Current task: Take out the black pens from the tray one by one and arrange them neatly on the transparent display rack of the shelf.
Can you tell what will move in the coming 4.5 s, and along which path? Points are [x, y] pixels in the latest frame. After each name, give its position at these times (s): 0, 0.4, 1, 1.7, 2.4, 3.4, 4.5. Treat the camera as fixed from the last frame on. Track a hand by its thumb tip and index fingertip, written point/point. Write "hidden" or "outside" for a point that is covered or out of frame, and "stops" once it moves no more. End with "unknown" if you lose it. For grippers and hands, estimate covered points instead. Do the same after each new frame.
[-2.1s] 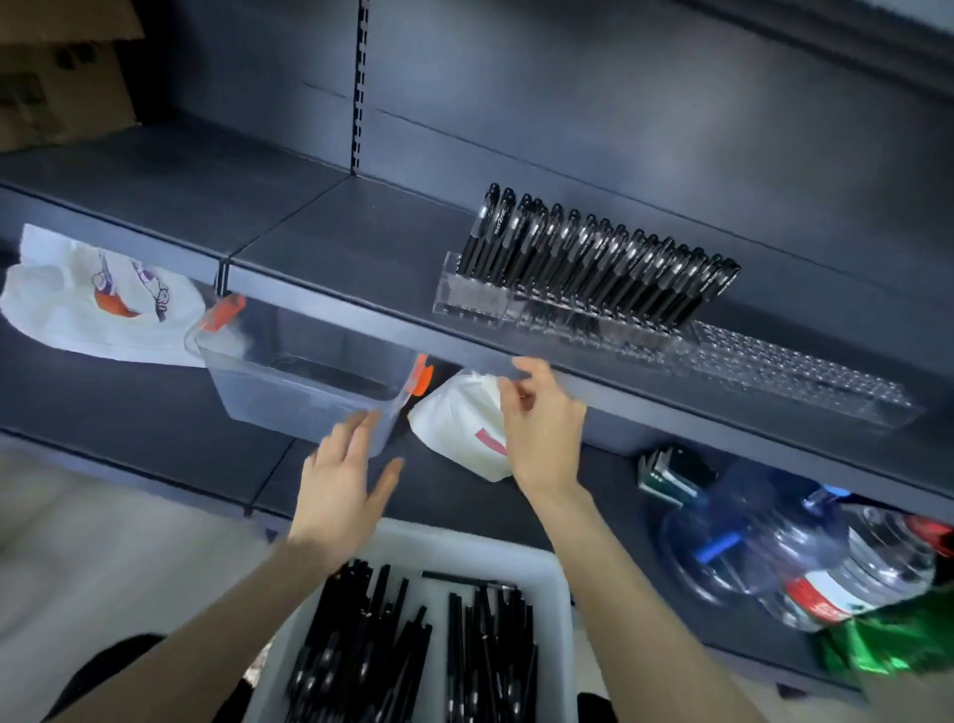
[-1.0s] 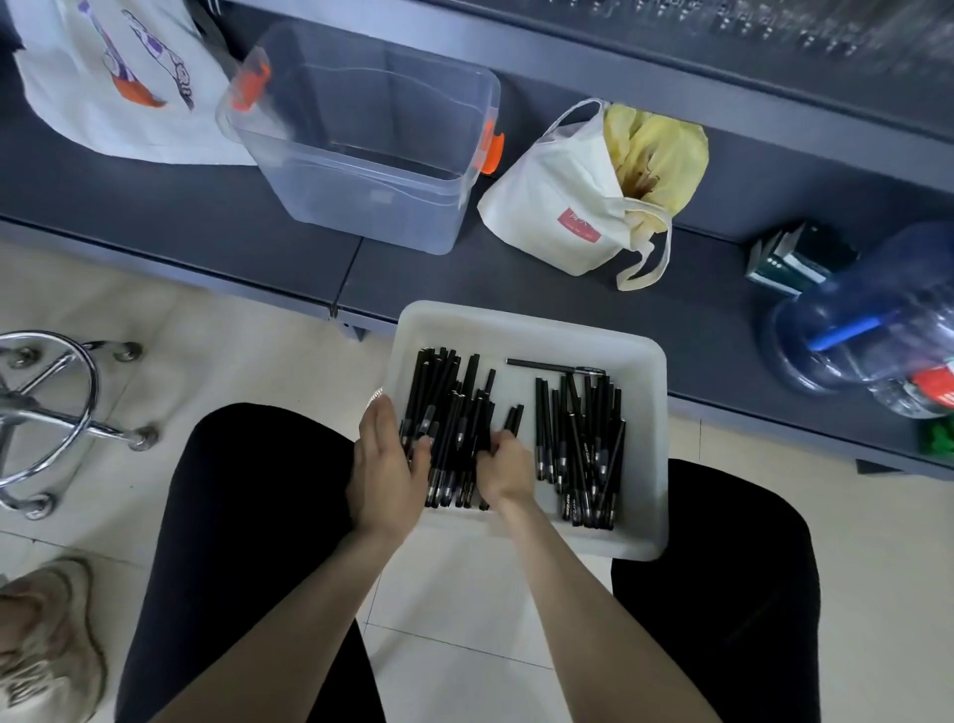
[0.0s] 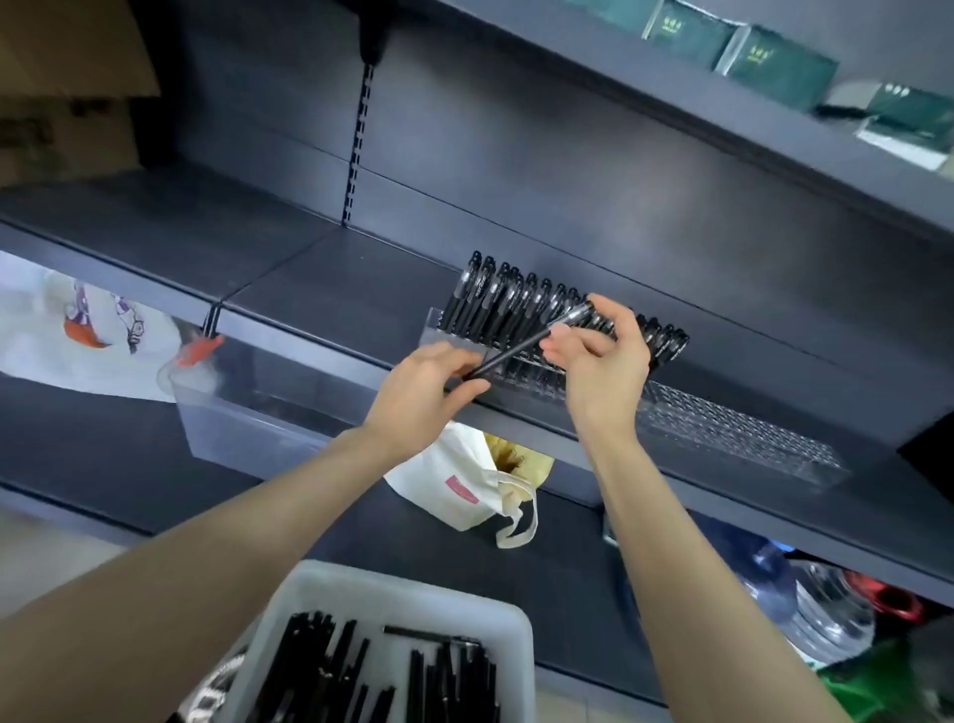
black pen: [522, 346] [545, 299] [517, 312] hidden hidden hidden hidden
black pen: hidden hidden hidden hidden hidden [404, 657] [560, 375]
left hand: [484, 378]/[480, 359] [461, 354]/[428, 297] [445, 345]/[430, 304] [430, 398]/[402, 345] outside/[248, 666] [301, 681]/[279, 631] [475, 399]/[464, 368]
right hand: [559, 325]/[587, 297] [569, 272]/[589, 251] [531, 295]/[535, 275] [522, 359]/[535, 340] outside [399, 673]/[387, 683] [606, 341]/[622, 321]

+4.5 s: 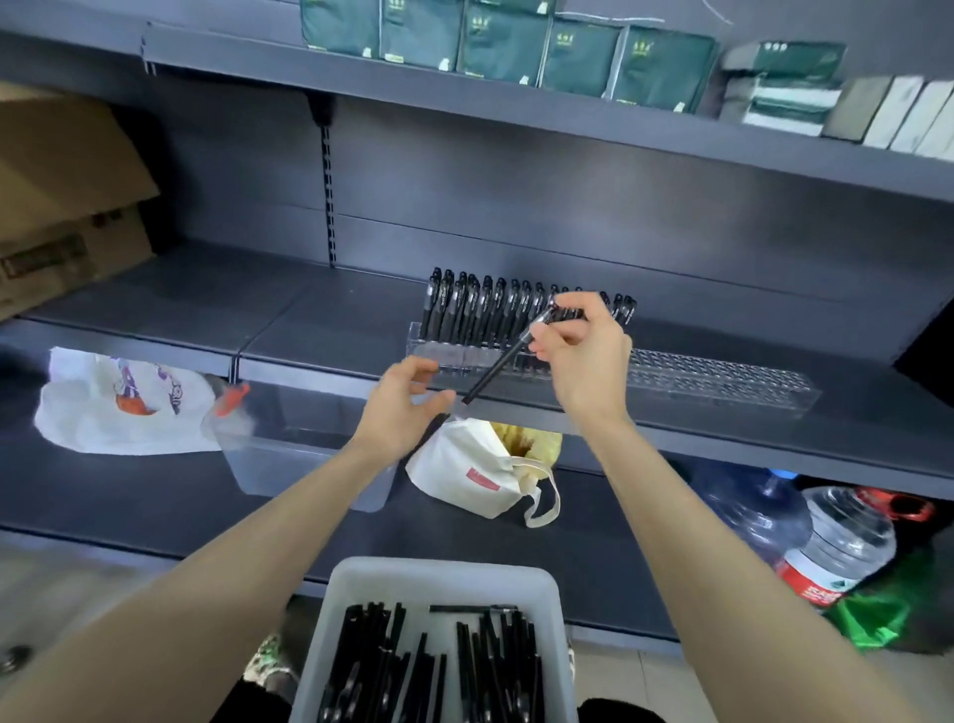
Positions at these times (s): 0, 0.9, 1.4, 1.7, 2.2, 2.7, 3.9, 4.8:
black pen: [508, 355] [500, 311] [493, 313] hidden hidden hidden hidden hidden
black pen: hidden hidden hidden hidden hidden hidden [497, 417] [513, 312]
left hand: [450, 389]/[438, 366] [430, 355]/[407, 315] [429, 356]/[406, 315] [425, 387]/[389, 341] [352, 664]/[331, 622] [339, 680]/[302, 649] [457, 451]/[460, 448] [438, 354]/[401, 318]
right hand: [538, 320]/[548, 302] [506, 287]/[510, 275] [500, 295]/[501, 282] [500, 335]/[503, 319] [435, 625]/[440, 610] [369, 692]/[382, 683] [513, 409]/[528, 387] [522, 295]/[531, 266]

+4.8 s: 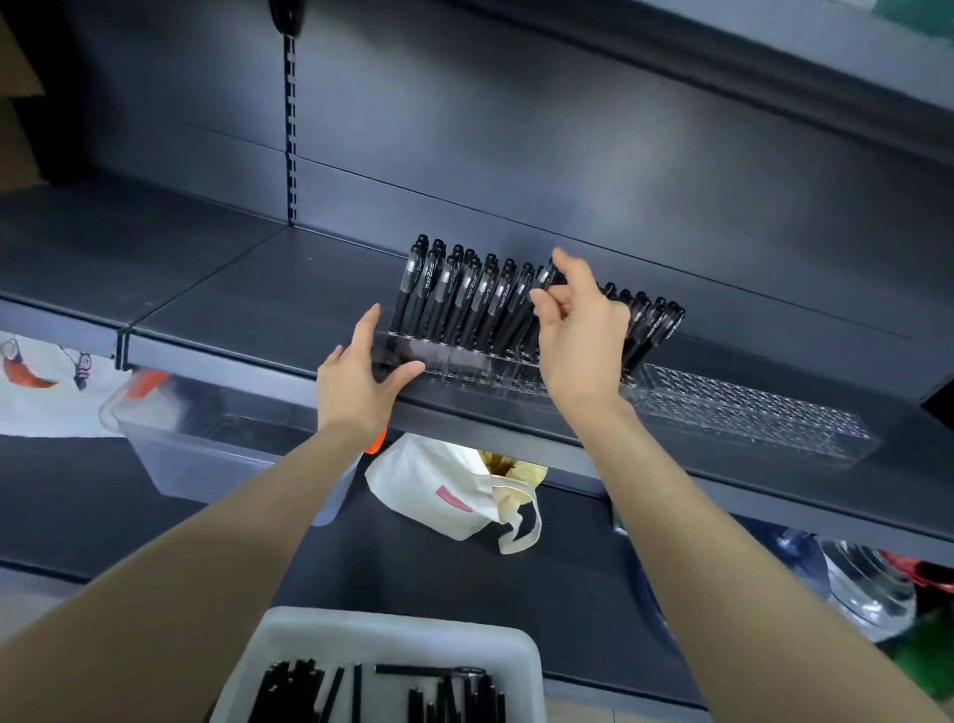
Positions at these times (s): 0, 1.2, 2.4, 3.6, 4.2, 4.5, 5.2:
black pen: hidden hidden outside [541, 382] [549, 315] [530, 317] hidden
left hand: [414, 354]/[368, 300] [334, 547]/[299, 497] outside [454, 412]/[427, 374] [418, 352]/[363, 299] [414, 354]/[365, 302] [369, 464]/[339, 413]
right hand: [541, 286]/[555, 247] [463, 480]/[471, 451] outside [575, 355]/[612, 332] [569, 291]/[586, 263] [542, 302]/[544, 271] [502, 452]/[510, 426]

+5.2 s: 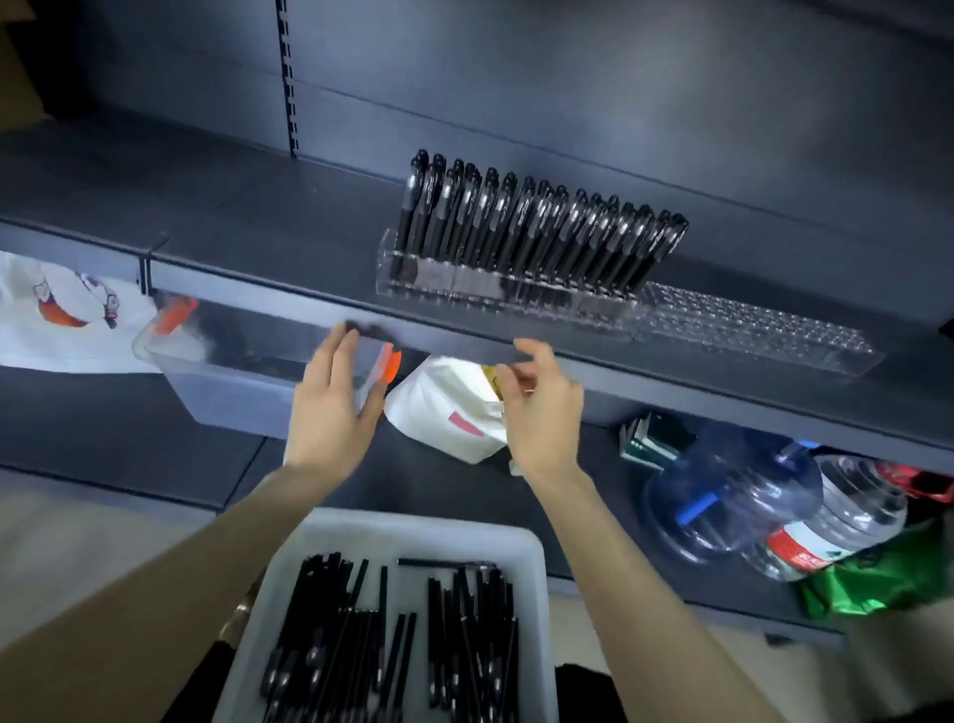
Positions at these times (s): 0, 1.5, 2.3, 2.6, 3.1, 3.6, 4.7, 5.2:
black pen: hidden [378, 581] [575, 248] [579, 218] [549, 233] hidden hidden hidden
left hand: [381, 376]/[351, 331] [346, 564]/[349, 524] [453, 285]/[384, 234] [446, 279]/[371, 221] [441, 279]/[379, 229] [435, 289]/[356, 233] [302, 666]/[250, 621] [310, 657]/[275, 605]
right hand: [504, 363]/[512, 340] [411, 597]/[401, 577] [606, 218]/[629, 186] [606, 189]/[624, 157] [562, 225]/[563, 188] [567, 258]/[583, 223] [353, 691]/[373, 670] [393, 635]/[387, 617]

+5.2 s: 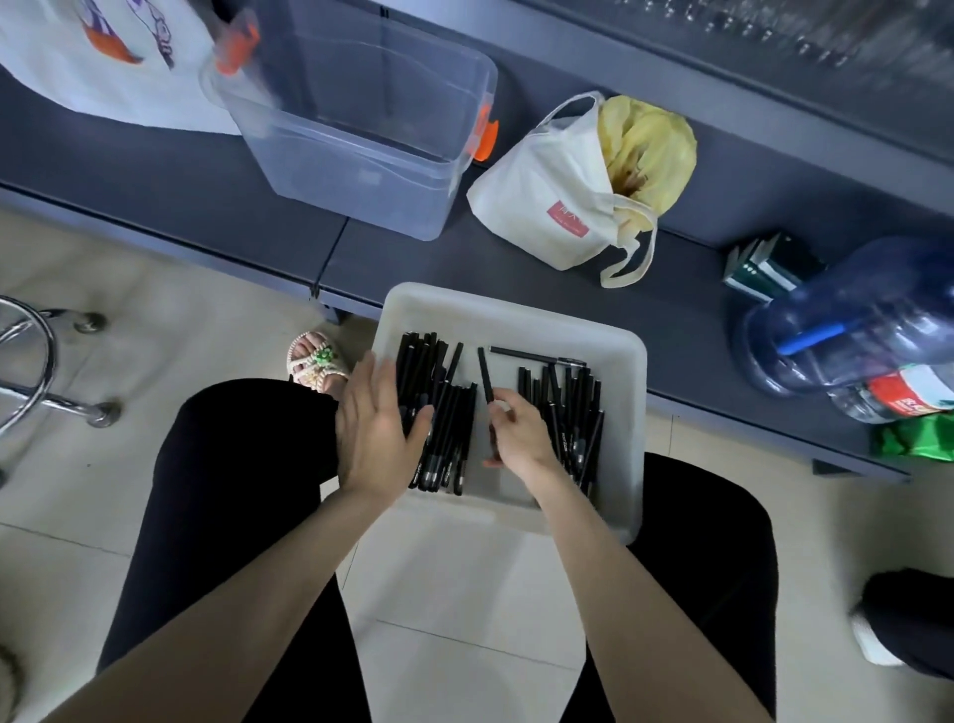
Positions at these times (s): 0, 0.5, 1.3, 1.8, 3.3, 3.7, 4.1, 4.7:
black pen: [487, 388] [649, 217] outside outside hidden hidden hidden hidden
black pen: hidden hidden hidden hidden hidden [471, 406] [534, 325] outside
left hand: [424, 409]/[389, 363] [567, 227]/[576, 230] outside outside [403, 413]/[366, 369] [400, 406]/[363, 368] [499, 290]/[497, 267] outside
right hand: [495, 404]/[487, 390] [687, 202]/[698, 188] outside outside [439, 434]/[455, 427] [470, 413]/[466, 412] [567, 350]/[559, 332] outside

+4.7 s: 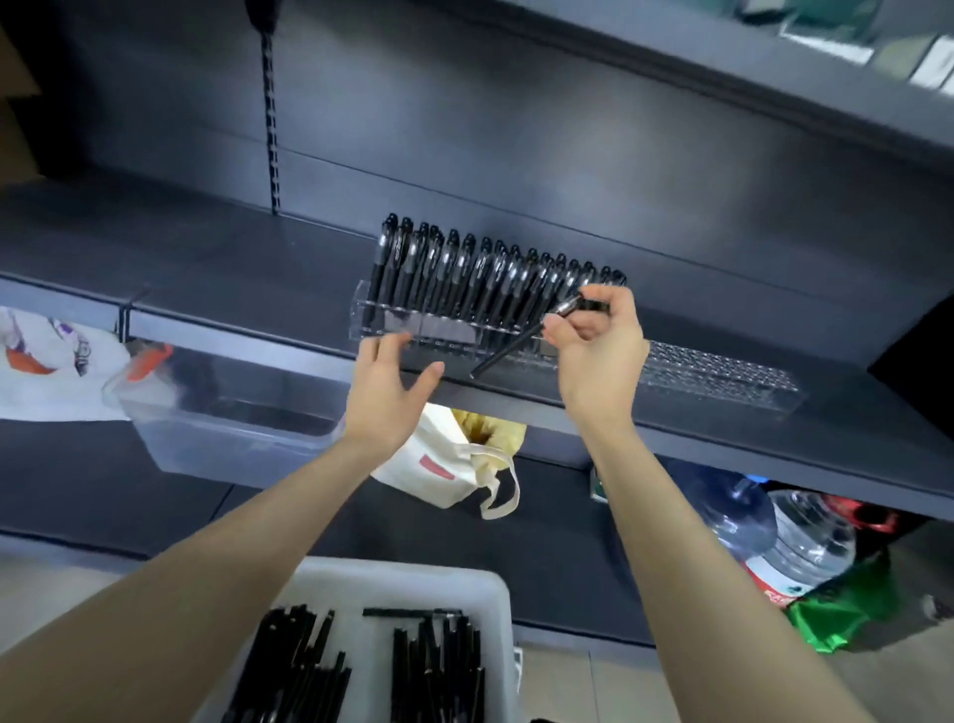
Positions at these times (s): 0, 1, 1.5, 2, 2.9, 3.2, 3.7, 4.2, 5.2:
black pen: [526, 335] [535, 292] hidden hidden hidden hidden hidden hidden hidden
black pen: hidden hidden hidden hidden [331, 666] [356, 601] [532, 381] [581, 283] [561, 298]
left hand: [438, 361]/[411, 332] [411, 327]/[349, 281] [373, 394]/[330, 353] [248, 694]/[212, 646] [239, 706]/[199, 658] [317, 588]/[322, 552] [434, 404]/[411, 379] [417, 326]/[338, 288] [395, 340]/[333, 303]
right hand: [547, 313]/[571, 287] [547, 274]/[548, 252] [513, 345]/[519, 325] [365, 642]/[368, 627] [339, 705]/[330, 697] [386, 625]/[387, 613] [549, 358]/[575, 327] [591, 259]/[614, 244] [555, 301]/[570, 266]

